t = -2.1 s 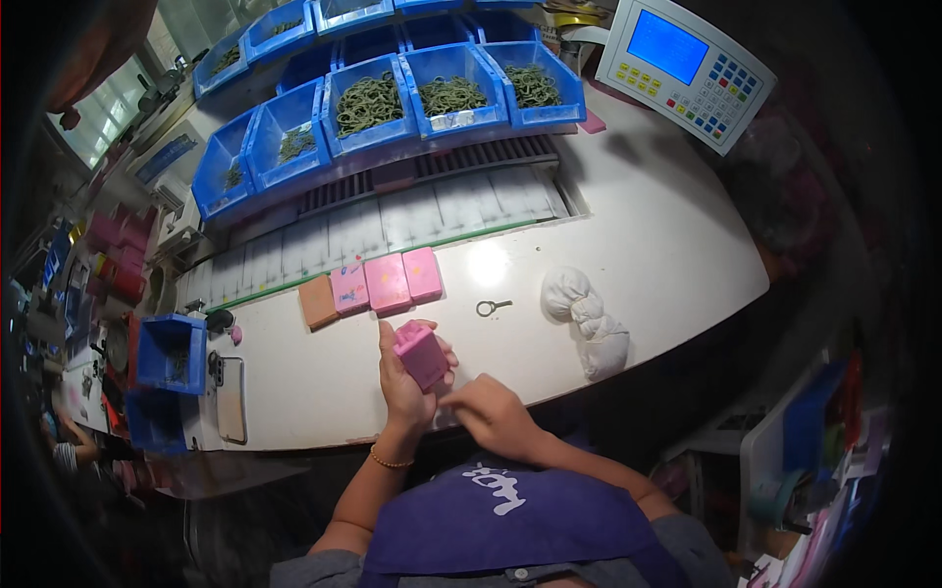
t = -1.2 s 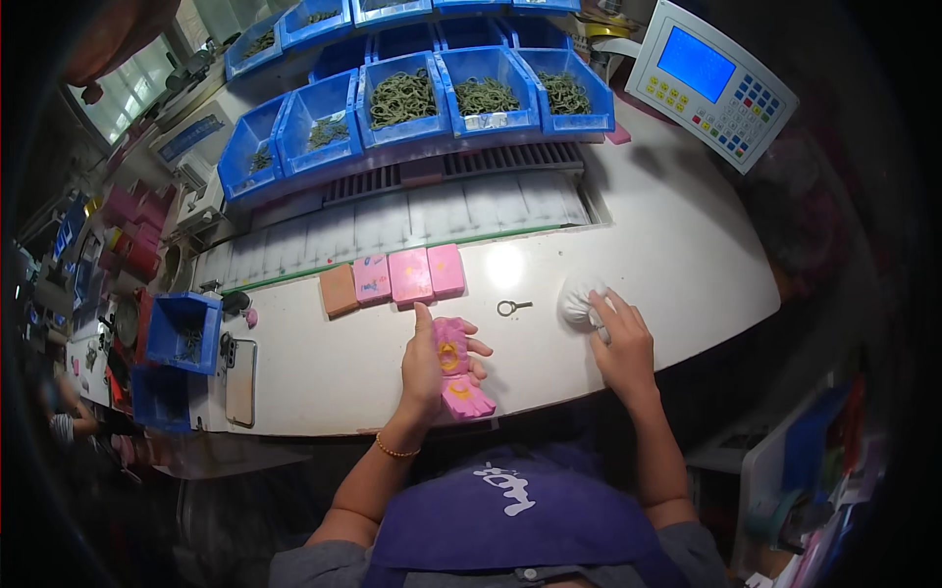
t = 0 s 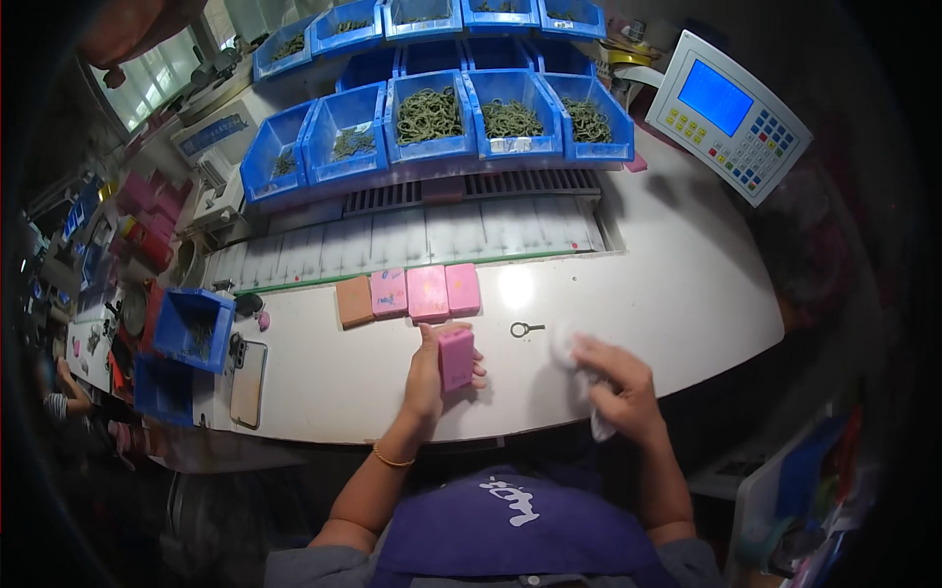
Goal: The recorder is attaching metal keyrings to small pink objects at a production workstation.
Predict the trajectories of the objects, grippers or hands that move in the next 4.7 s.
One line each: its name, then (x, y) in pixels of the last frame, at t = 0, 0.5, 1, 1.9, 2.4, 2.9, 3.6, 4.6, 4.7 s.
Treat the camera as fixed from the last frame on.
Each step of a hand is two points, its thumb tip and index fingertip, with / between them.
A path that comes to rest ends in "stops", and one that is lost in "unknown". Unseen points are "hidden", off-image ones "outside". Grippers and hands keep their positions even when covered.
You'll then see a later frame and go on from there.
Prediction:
pink rubber mold: (456, 357) (513, 409) (452, 382) (242, 252) stops
knotted white cloth pouch: (583, 370) (633, 331) stops
dark green ring: (520, 329) (520, 329) (520, 327) (485, 333) (495, 347) (503, 354) (516, 366) (497, 356) (496, 354)
left hand: (436, 328)/(474, 336) (520, 434)/(534, 418) (466, 401)/(457, 357) (497, 361)/(499, 345) (504, 361)/(515, 365) (514, 374)/(523, 378) (522, 384)/(517, 380) (503, 372)/(487, 379) (502, 371)/(485, 379)
right hand: (594, 391)/(572, 362) (523, 415)/(522, 395) (526, 363)/(528, 328) (510, 354)/(521, 343) (523, 373)/(518, 363) (494, 454)/(485, 446) (493, 447)/(482, 441) (500, 451)/(482, 445) (503, 449)/(487, 442)

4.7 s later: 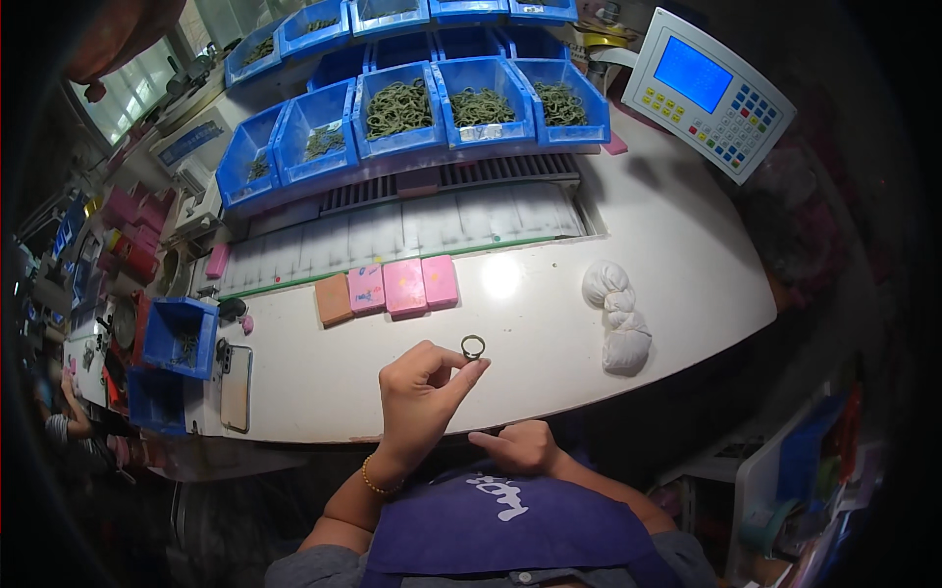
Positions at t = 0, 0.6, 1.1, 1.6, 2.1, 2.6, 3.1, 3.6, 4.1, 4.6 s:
pink rubber mold: (439, 281) (439, 281) (439, 283) (499, 352) (481, 380) (490, 369) (486, 357) (443, 355) (486, 346) (484, 349)
left hand: (480, 364)/(463, 373) (445, 274)/(429, 282) (451, 305)/(438, 252) (507, 397)/(494, 330) (492, 393)/(492, 352) (495, 393)/(480, 351) (481, 385)/(467, 360) (437, 352)/(436, 357) (468, 342)/(466, 361) (449, 339)/(453, 355)
right hand: (490, 443)/(473, 436) (534, 378)/(526, 367) (525, 379)/(519, 364) (486, 374)/(484, 341) (488, 382)/(479, 348) (518, 355)/(492, 352) (503, 338)/(499, 321) (454, 374)/(445, 329) (495, 366)/(500, 338) (514, 337)/(516, 331)

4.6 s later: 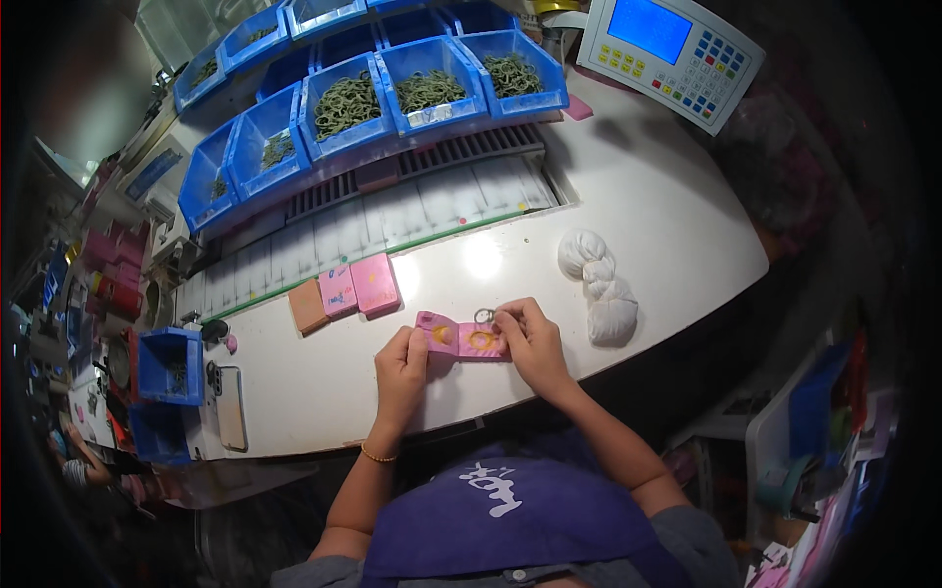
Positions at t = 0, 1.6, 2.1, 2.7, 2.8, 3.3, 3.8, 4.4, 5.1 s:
pink rubber mold: (462, 338) (439, 397) (395, 330) (447, 392) (447, 402) (443, 395) (344, 257) (268, 255) (268, 255)
knotted white cloth pouch: (599, 285) (461, 335) (558, 340) (586, 293) stops
dark green ring: (484, 318) (485, 301) (485, 301) (485, 301) (485, 301) (485, 301) (490, 292) (442, 321) (441, 335)
left hand: (426, 332)/(433, 347) (404, 313)/(456, 330) (383, 305)/(422, 309) (494, 396)/(500, 390) (503, 404)/(501, 398) (464, 391)/(478, 390) (368, 259)/(337, 263) (456, 339)/(456, 325) (453, 352)/(454, 361)
right hand: (493, 321)/(494, 314) (487, 357)/(449, 336) (558, 360)/(531, 334) (485, 374)/(482, 365) (479, 388)/(475, 377) (485, 363)/(475, 347) (513, 294)/(516, 289) (469, 334)/(474, 325) (460, 365)/(464, 359)

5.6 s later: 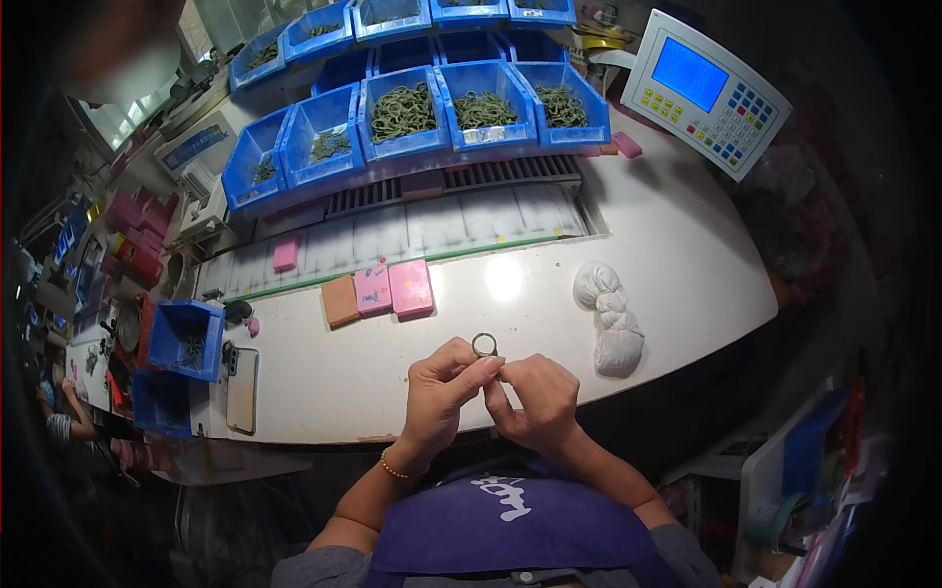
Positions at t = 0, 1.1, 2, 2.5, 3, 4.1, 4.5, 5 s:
dark green ring: (484, 345) (474, 333) (436, 184) (467, 208) (522, 388) (528, 388) (472, 300) hidden
left hand: (490, 364)/(494, 366) (481, 352)/(486, 356) (441, 207)/(430, 214) (471, 240)/(455, 248) (513, 413)/(497, 413) (524, 411)/(505, 413) (469, 316)/(459, 321) (433, 263)/(401, 241)
right hand: (492, 377)/(501, 372) (490, 418)/(485, 443) (482, 446)/(484, 442) (483, 450)/(481, 446) (540, 389)/(504, 383) (534, 392)/(509, 407) (529, 372)/(510, 367) (512, 378)/(506, 368)

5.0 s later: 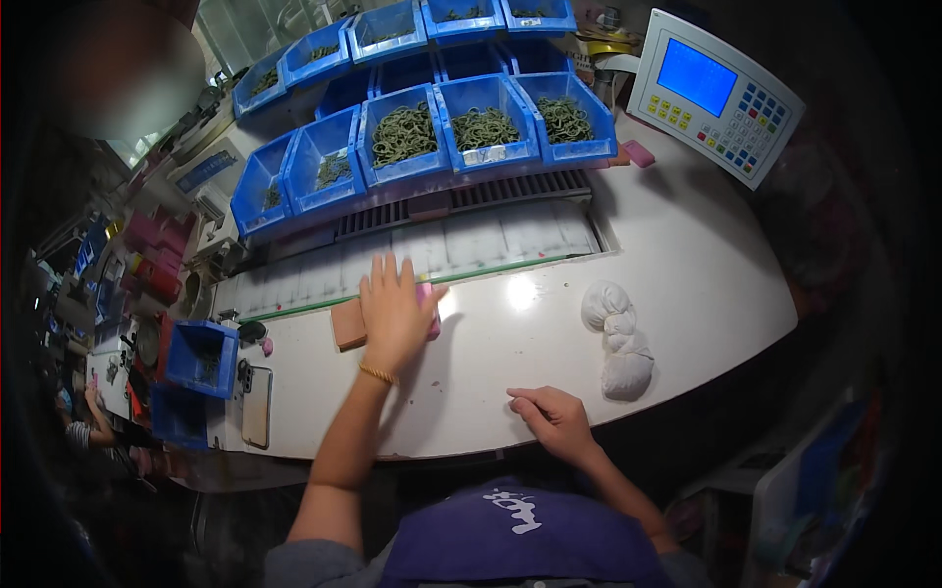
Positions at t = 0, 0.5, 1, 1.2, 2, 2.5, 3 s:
pink rubber mold with yellow marks: (424, 310) (491, 367) (495, 392) (496, 392) (501, 399) (501, 394) (438, 400)
pink rubber mold with blue marks: (382, 314) (382, 314) (382, 314) (382, 314) (382, 314) (403, 316) (399, 379)
left hand: (442, 287)/(410, 265) (501, 394)/(475, 347) (510, 412)/(496, 368) (513, 413)/(493, 368) (512, 418)/(501, 365) (439, 335)/(419, 305) (454, 415)/(433, 371)
right hand: (519, 403)/(514, 392) (527, 378)/(521, 356) (504, 400)/(497, 363) (518, 387)/(499, 363) (512, 393)/(503, 376) (516, 385)/(516, 359) (469, 392)/(460, 373)

